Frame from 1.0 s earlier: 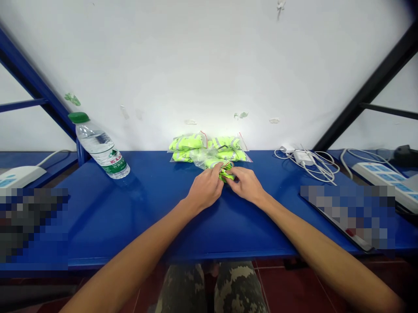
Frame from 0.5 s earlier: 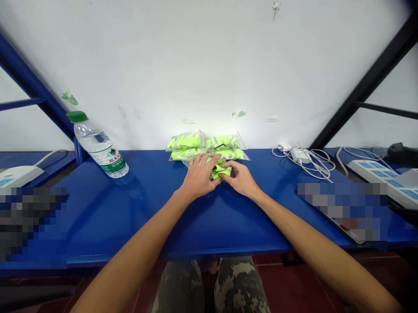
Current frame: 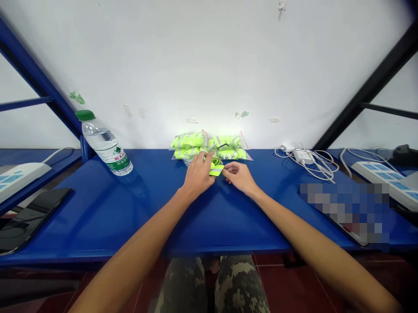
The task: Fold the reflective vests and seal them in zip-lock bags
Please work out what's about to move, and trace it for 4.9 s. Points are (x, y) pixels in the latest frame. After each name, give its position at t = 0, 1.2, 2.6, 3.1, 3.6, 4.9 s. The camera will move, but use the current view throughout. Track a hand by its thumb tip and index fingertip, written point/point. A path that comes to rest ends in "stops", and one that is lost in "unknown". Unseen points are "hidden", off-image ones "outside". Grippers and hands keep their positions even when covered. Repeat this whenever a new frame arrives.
neon yellow reflective vest: (212, 165) (209, 162) (208, 161) (197, 168) (203, 179) (205, 177)
clear zip-lock bag: (208, 163) (211, 165) (217, 172) (207, 171) (206, 177) (206, 176)
left hand: (212, 171)/(214, 152) (211, 176)/(213, 177) (237, 164)/(235, 161) (225, 158)/(220, 159) (216, 155)/(212, 157) (214, 152)/(210, 153)
right hand: (222, 171)/(223, 170) (228, 173)/(225, 175) (235, 167)/(240, 162) (224, 175)/(227, 181) (222, 180)/(224, 174) (226, 170)/(230, 176)

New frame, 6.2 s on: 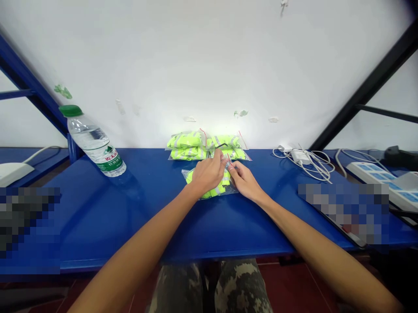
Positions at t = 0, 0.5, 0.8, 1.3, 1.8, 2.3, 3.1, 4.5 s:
neon yellow reflective vest: (212, 183) (226, 181) (231, 187) (229, 188) (222, 182) (220, 171) (211, 156) (201, 151)
clear zip-lock bag: (212, 182) (225, 181) (229, 187) (226, 188) (221, 182) (220, 174) (215, 163) (204, 158)
left hand: (226, 160)/(221, 158) (226, 163)/(215, 173) (235, 168)/(221, 176) (231, 165)/(219, 175) (222, 170)/(219, 162) (219, 167)/(220, 162) (214, 169)/(208, 162) (225, 172)/(223, 181)
right hand: (228, 166)/(228, 172) (237, 160)/(236, 166) (241, 158)/(239, 169) (234, 162)/(234, 151) (221, 171)/(217, 166) (218, 173)/(217, 165) (237, 163)/(237, 168) (226, 166)/(225, 172)

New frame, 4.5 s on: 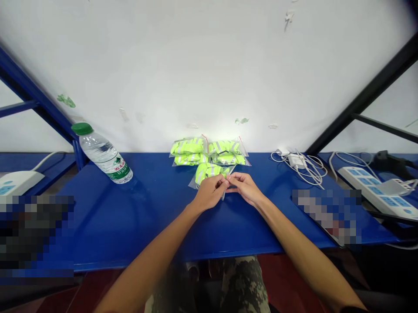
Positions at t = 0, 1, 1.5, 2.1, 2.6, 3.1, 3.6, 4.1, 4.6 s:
neon yellow reflective vest: (209, 173) (217, 175) (222, 175) (218, 190) (245, 176) (285, 187) stops
clear zip-lock bag: (210, 176) (214, 175) (216, 175) (217, 184) (170, 194) (164, 201) (162, 224) stops
neon yellow reflective vest: (225, 148) (225, 148) (225, 148) (225, 148) (225, 148) (225, 148) (218, 156) (224, 178) (229, 176)
clear zip-lock bag: (227, 148) (227, 148) (227, 148) (227, 148) (227, 148) (227, 148) (220, 156) (226, 179) (231, 180)
left hand: (227, 183)/(226, 190) (225, 180)/(224, 188) (207, 172)/(210, 176) (202, 173)/(201, 173) (146, 187)/(149, 184) (186, 201)/(185, 187) (201, 179)/(199, 173) (233, 179)/(228, 186) (242, 184)/(239, 193)
right hand: (228, 178)/(228, 181) (227, 179)/(227, 183) (228, 178)/(231, 185) (226, 176)/(223, 180) (256, 167)/(256, 171) (249, 151)/(250, 152) (226, 156)/(227, 148) (233, 189)/(234, 183) (244, 192)/(243, 187)

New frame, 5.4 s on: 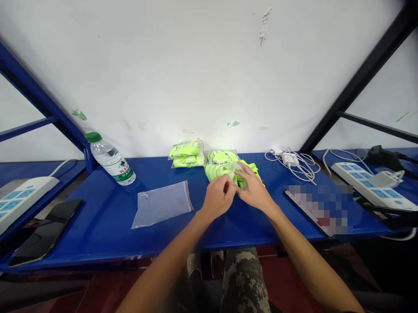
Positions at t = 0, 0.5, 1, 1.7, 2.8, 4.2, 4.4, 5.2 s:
neon yellow reflective vest: (223, 174) (216, 184) (240, 180) (240, 180) (240, 180) hidden hidden hidden
clear zip-lock bag: (221, 174) (198, 188) (159, 193) (174, 198) (165, 198) hidden hidden hidden
neon yellow reflective vest: (223, 157) (223, 157) (223, 157) hidden (220, 171) (253, 152) (244, 161) (240, 164)
clear zip-lock bag: (223, 157) (223, 157) (223, 157) hidden (219, 170) (165, 195) (168, 198) (161, 197)
left hand: (232, 182)/(230, 189) (174, 169)/(179, 181) (145, 176)/(130, 171) (184, 190)/(182, 183) (220, 165)/(218, 172) (149, 184)/(128, 176) (173, 193)/(173, 183) (194, 162)/(195, 165)
right hand: (234, 182)/(231, 178) (235, 181)/(233, 174) (237, 163)/(235, 153) unknown

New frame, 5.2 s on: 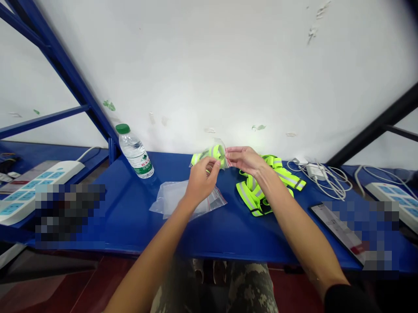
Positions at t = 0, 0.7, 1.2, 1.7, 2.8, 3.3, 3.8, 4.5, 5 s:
neon yellow reflective vest: (214, 156) (226, 173) (216, 166) (224, 171) (253, 164) (252, 163) (256, 167) hidden hidden
clear zip-lock bag: (216, 155) (229, 173) (220, 166) (227, 170) (188, 194) (185, 196) (178, 197) stops
neon yellow reflective vest: (197, 160) (197, 160) (197, 160) (197, 160) (197, 160) (197, 160) (206, 159) (212, 154) (211, 152)
clear zip-lock bag: (197, 161) (197, 161) (197, 161) (197, 161) (197, 161) (197, 161) (208, 159) (213, 154) (211, 153)
left hand: (221, 164)/(220, 167) (232, 170)/(229, 177) (228, 170)/(225, 177) (240, 170)/(237, 178) (166, 187)/(156, 179) (202, 194)/(198, 181) (196, 187)/(198, 186) (225, 159)/(217, 165) (218, 159)/(213, 168)
right hand: (224, 157)/(225, 152) (231, 178)/(238, 170) (231, 174)/(238, 167) (237, 173)/(235, 175) (271, 155)/(269, 154) (243, 166)/(240, 161) (223, 162)/(226, 158) (217, 157)/(217, 152) (215, 158)/(217, 154)

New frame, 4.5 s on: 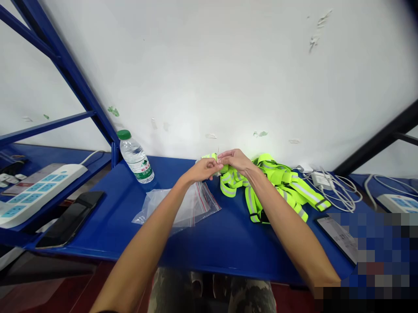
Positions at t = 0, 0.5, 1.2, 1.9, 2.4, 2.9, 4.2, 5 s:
neon yellow reflective vest: (210, 163) (209, 162) (202, 165) (213, 161) (230, 153) (220, 180) (223, 165) (239, 176)
clear zip-lock bag: (212, 163) (210, 160) (201, 164) (212, 161) (168, 176) (174, 209) (156, 205) (156, 205)
left hand: (226, 166)/(218, 172) (218, 166)/(213, 175) (213, 168)/(212, 175) (205, 156)/(205, 157) (144, 172)/(151, 180) (195, 208)/(197, 191) (218, 178)/(225, 165) (238, 181)/(239, 167)
right hand: (218, 164)/(218, 159) (215, 165)/(217, 160) (215, 168)/(218, 161) (224, 161)/(227, 167) (261, 141)/(260, 141) (220, 188)/(222, 175) (238, 174)/(236, 165) (248, 132)/(239, 145)

